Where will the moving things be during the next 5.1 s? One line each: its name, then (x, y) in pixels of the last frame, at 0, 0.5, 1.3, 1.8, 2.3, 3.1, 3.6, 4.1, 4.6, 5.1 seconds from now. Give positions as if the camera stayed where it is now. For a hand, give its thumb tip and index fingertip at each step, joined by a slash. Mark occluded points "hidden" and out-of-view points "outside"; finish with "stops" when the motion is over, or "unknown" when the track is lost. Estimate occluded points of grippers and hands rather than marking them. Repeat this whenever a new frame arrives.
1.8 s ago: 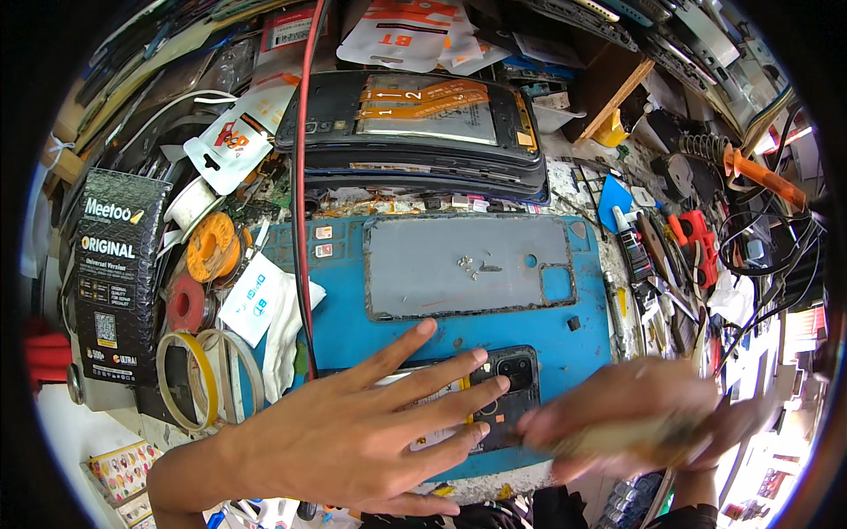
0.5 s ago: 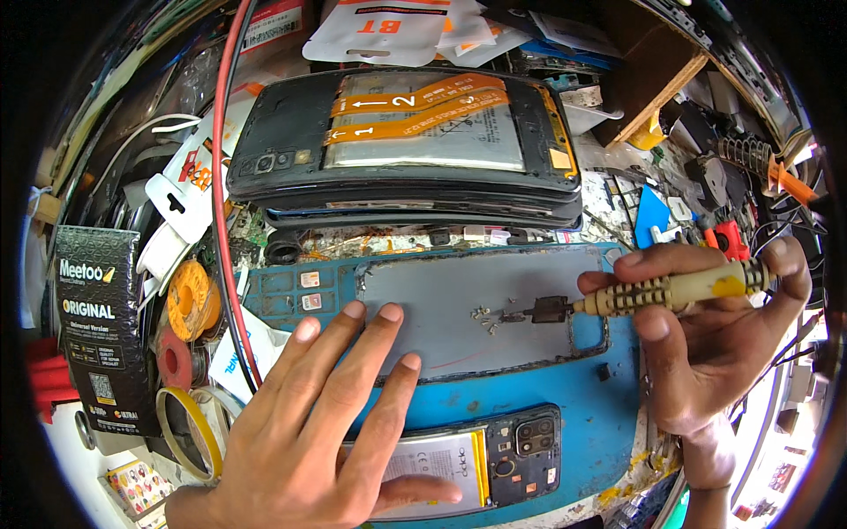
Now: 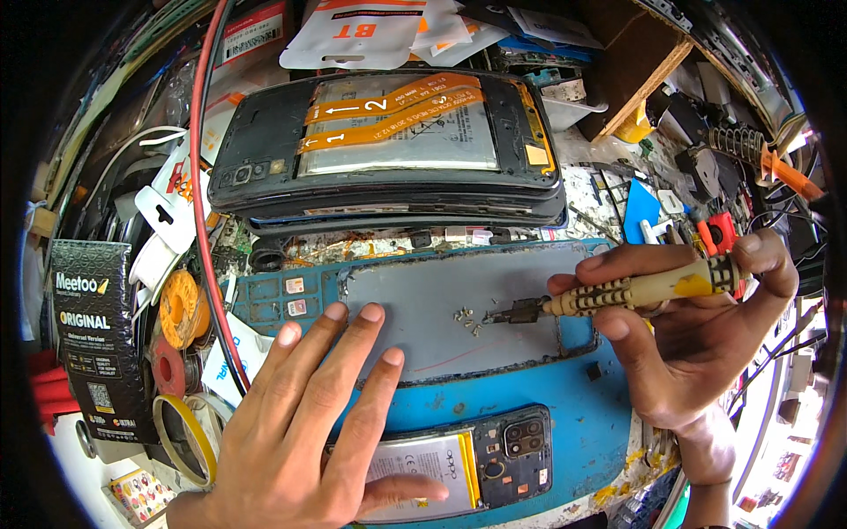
cream-handled precision screwdriver: (633, 291) (633, 371) (634, 477) (639, 449) (672, 344) (608, 401) (622, 452) (601, 453) (563, 478) (562, 451)
left hand: (437, 492)/(389, 357) (435, 479)/(438, 441) (424, 460)/(430, 443) (438, 471)/(433, 432) outside/(493, 472) outside/(463, 484) outside/(482, 492) outside/(470, 483) outside/(498, 479) outside/(491, 473)
right hand: (599, 309)/(726, 211) (612, 413)/(707, 227) (611, 484)/(609, 356) (614, 497)/(673, 320) (638, 386)/(777, 209) (601, 464)/(560, 419) (526, 513)/(557, 434) (509, 518)/(573, 499) (502, 524)/outside (507, 480)/(539, 411)

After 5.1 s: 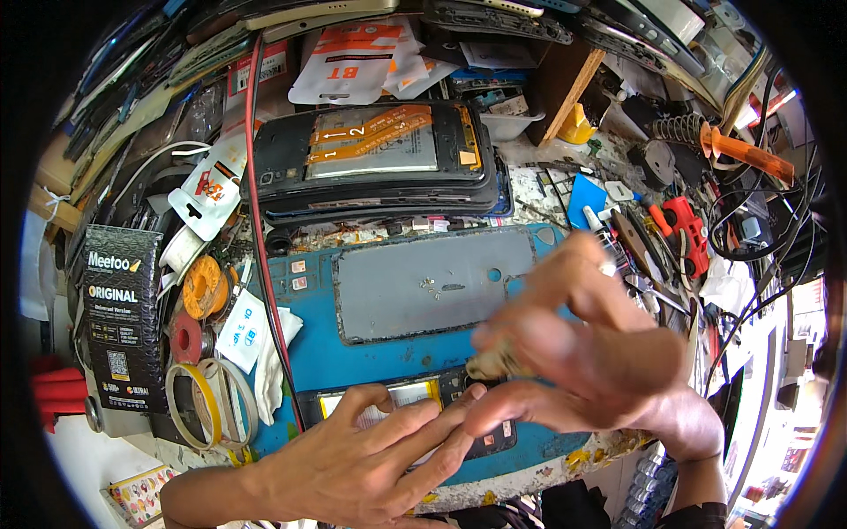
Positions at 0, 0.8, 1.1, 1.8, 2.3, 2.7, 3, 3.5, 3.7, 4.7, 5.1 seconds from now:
cream-handled precision screwdriver: (495, 364) (560, 237) (550, 305) (542, 314) (543, 323) (564, 339) (569, 342) (560, 355) (555, 345) (608, 403) (601, 412)
left hand: outside/(462, 429) (401, 400)/(392, 363) (409, 416)/(408, 384) (418, 414)/(419, 394) (413, 409)/(414, 394) (406, 405)/(410, 390) (408, 408)/(412, 396) (407, 402)/(410, 389) (407, 409)/(407, 393) (449, 519)/(469, 441) (454, 516)/(471, 442)
right hand: (465, 413)/(448, 296) (537, 275)/(646, 146) (519, 366)/(646, 156) (500, 360)/(630, 164) (508, 363)/(667, 156) (511, 398)/(657, 196) (511, 396)/(656, 199) (493, 411)/(634, 253) (489, 407)/(632, 240) (560, 454)/(582, 369) (542, 458)/(555, 395)

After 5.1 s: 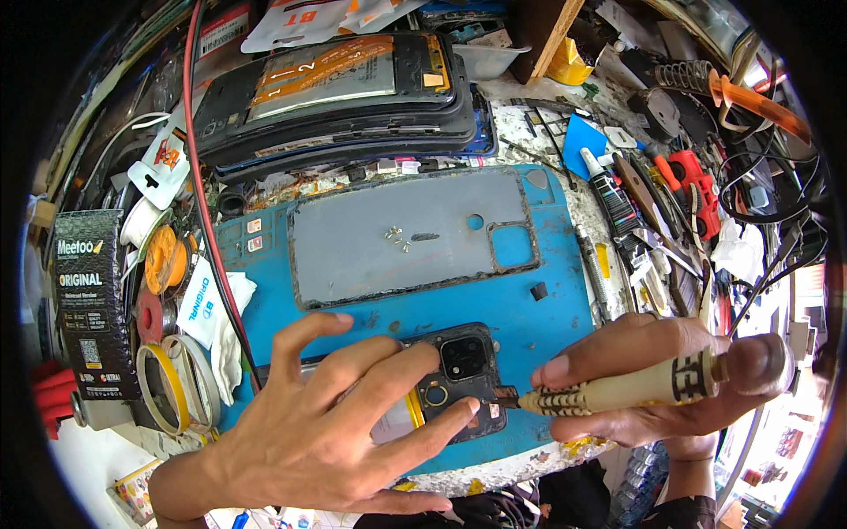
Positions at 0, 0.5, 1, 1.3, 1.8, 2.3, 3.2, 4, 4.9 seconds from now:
cream-handled precision screwdriver: (609, 393) (593, 415) (577, 476) (579, 466) (561, 464) (562, 419) (540, 180) (556, 329) (553, 357)
left hand: (438, 506)/(454, 422) (433, 496)/(450, 422) (423, 489)/(440, 428) (421, 481)/(444, 423) (409, 481)/(438, 421) (447, 501)/(457, 408) (418, 435)/(396, 309) (379, 363)/(377, 340) (376, 375)/(373, 346)
right hand: (535, 447)/(551, 370) (517, 451)/(534, 401) (542, 509)/(590, 509) (551, 518)/(551, 440) (512, 478)/(557, 444) (495, 446)/(536, 409) (530, 202)/(635, 88) (507, 375)/(575, 242) (515, 388)/(459, 273)

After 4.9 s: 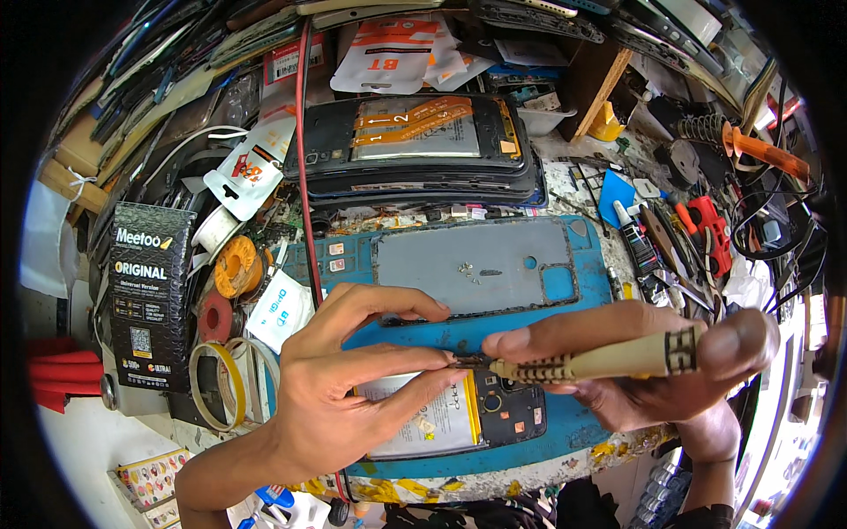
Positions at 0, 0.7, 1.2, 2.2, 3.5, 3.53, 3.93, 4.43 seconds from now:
cream-handled precision screwdriver: (593, 362) (577, 321) (559, 335) (496, 367) (493, 265) (495, 263) (546, 319) (536, 330)
left hand: (440, 385)/(443, 359) (463, 464)/(466, 397) (471, 471)/(474, 396) (465, 479)/(473, 394) (448, 458)/(420, 418) (444, 444)/(415, 408) (418, 377)/(404, 343) (411, 373)/(408, 358)
right hand: (565, 386)/(530, 302) (533, 361)/(628, 234) (529, 365)/(575, 254) (486, 385)/(448, 330) (490, 281)/(555, 209) (493, 280)/(561, 205) (528, 334)/(635, 238) (505, 357)/(585, 258)

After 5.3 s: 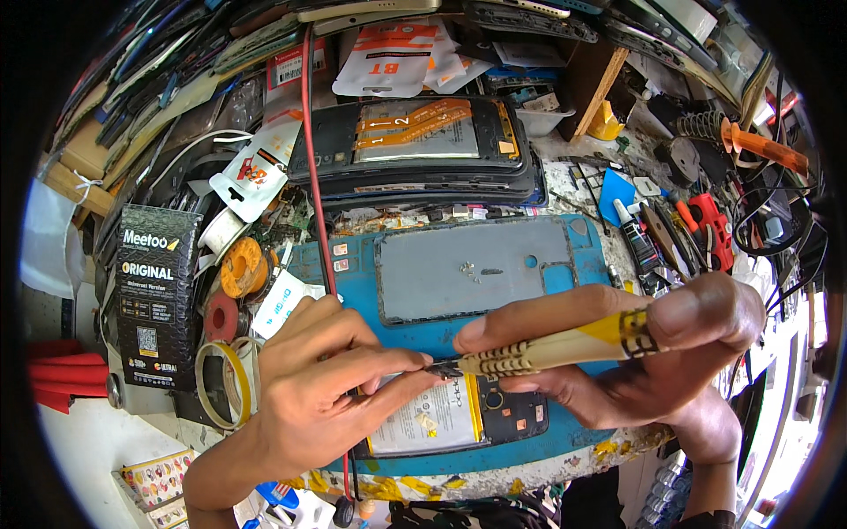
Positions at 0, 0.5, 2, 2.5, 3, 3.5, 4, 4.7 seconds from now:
cream-handled precision screwdriver: (549, 352) (553, 377) (573, 415) (553, 431) (542, 404) (525, 425) (530, 427) (478, 413)
left hand: (425, 385)/(418, 359) (457, 479)/(468, 395) (457, 443)/(452, 423) (458, 436)/(457, 411) (463, 456)/(475, 394) (458, 455)/(470, 395) (417, 448)/(445, 388) (457, 514)/(478, 444)
right hand: (508, 390)/(522, 310) (532, 410)/(564, 350) (530, 456)/(523, 398) (506, 447)/(490, 402) (490, 443)/(499, 399) (521, 485)/(494, 465) (484, 458)/(493, 448) (498, 459)/(507, 424)

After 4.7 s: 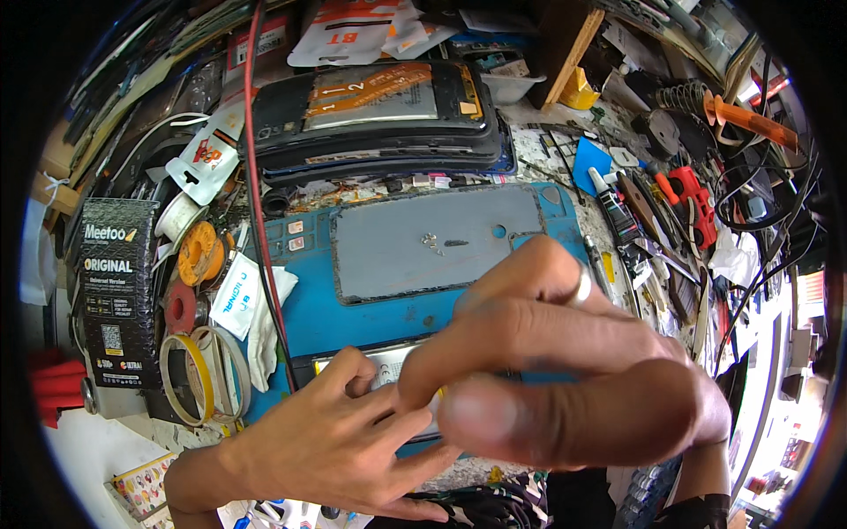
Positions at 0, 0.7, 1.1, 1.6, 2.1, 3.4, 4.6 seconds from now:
cream-handled precision screwdriver: (439, 401) (475, 438) (460, 395) (559, 202) (563, 188) (540, 186) (588, 296)
left hand: (435, 507)/(451, 431) (428, 503)/(438, 441) (442, 524)/(467, 431) (436, 482)/(403, 324) (433, 461)/(400, 325) (377, 299)/(391, 275) (400, 357)/(398, 332)
right hand: (467, 452)/(473, 414) (460, 510)/(443, 425) (483, 417)/(466, 363) (543, 235)/(628, 143) (538, 224)/(629, 106) (527, 198)/(603, 104) (545, 294)/(487, 247)

